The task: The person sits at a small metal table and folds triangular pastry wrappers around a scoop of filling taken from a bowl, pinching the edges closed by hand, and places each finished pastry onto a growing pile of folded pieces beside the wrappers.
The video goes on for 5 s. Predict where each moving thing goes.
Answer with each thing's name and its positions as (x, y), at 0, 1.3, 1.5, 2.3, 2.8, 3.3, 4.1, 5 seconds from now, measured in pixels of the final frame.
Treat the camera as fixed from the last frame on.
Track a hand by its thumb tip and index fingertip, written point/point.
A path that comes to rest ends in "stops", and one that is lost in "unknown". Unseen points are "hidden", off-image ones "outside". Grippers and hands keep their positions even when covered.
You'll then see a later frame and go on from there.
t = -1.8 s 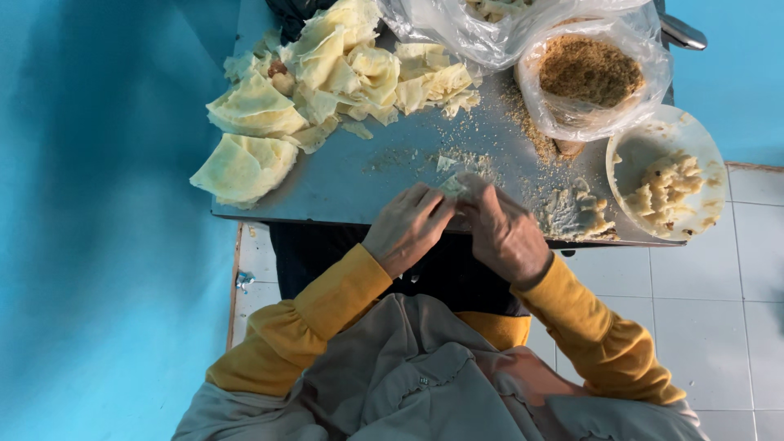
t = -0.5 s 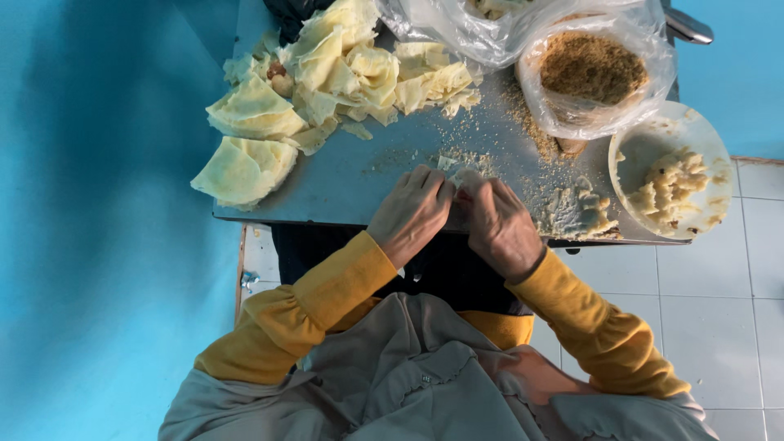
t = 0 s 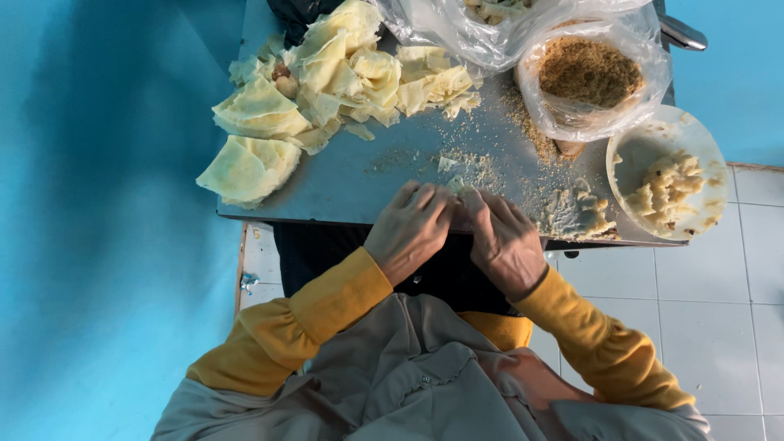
small stack of triangular pastry wrappers: (247, 169) (247, 169) (247, 169) (268, 170) (292, 157) (491, 162) (391, 223) (404, 202)
left hand: (440, 223)/(446, 197) (435, 179)/(438, 153) (382, 214)/(388, 202) (307, 176)/(264, 145) (312, 179)/(267, 140) (290, 178)/(257, 144) (341, 190)/(378, 132) (391, 183)/(388, 160)
right hand: (477, 223)/(470, 188) (507, 30)/outside (335, 128)/(297, 79) (311, 174)/(285, 129) (323, 158)/(320, 70) (507, 139)/(518, 113) (427, 213)/(420, 155) (430, 176)/(439, 129)

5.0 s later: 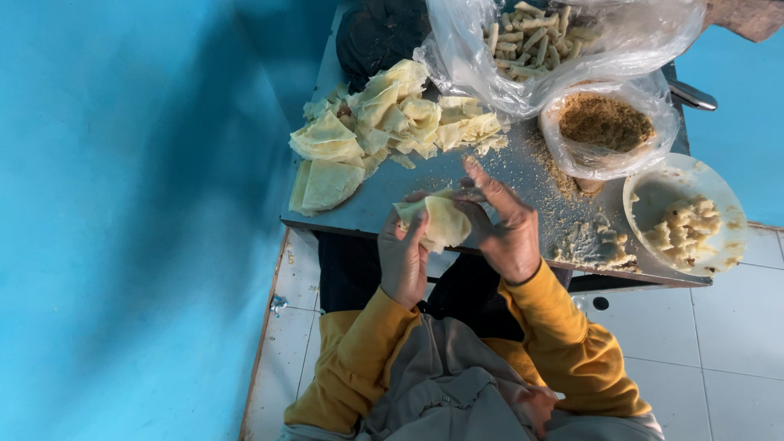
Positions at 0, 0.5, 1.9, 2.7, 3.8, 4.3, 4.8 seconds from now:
small stack of triangular pastry wrappers: (435, 222) (390, 199) stops
single triangular pastry wrapper: hidden (484, 210) (484, 240) (486, 239) stops
left hand: (422, 214)/(421, 195) (396, 212)/(372, 181) (459, 267)/(468, 246) (464, 267)/(477, 248) (470, 247)/(458, 237) (467, 242)/(458, 234) (472, 242)/(462, 230)
right hand: (459, 209)/(469, 165) (496, 192)/(501, 141) (611, 292)/(592, 256) (520, 246)/(506, 217) (514, 214)/(521, 195) (527, 252)/(532, 238) (509, 245)/(530, 219)

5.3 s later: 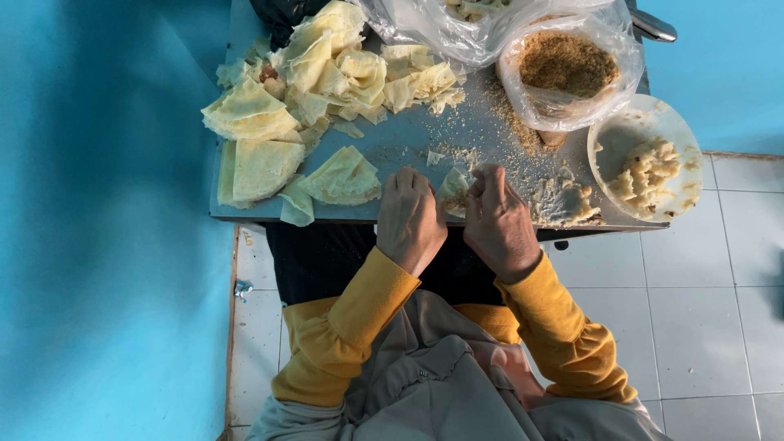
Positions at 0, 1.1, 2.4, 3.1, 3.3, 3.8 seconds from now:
single triangular pastry wrapper: (454, 194) (455, 182) (449, 184) (459, 176) (455, 183) (452, 184)
left hand: (440, 200)/(428, 191) (444, 222)/(452, 207) (441, 216)/(447, 199) (439, 205)/(448, 189) (442, 214)/(447, 197) (437, 213)/(446, 192)
right hand: (474, 194)/(479, 175) (468, 197)/(475, 171) (469, 195)/(473, 159) (477, 200)/(488, 164) (469, 204)/(468, 174) (463, 202)/(483, 164)

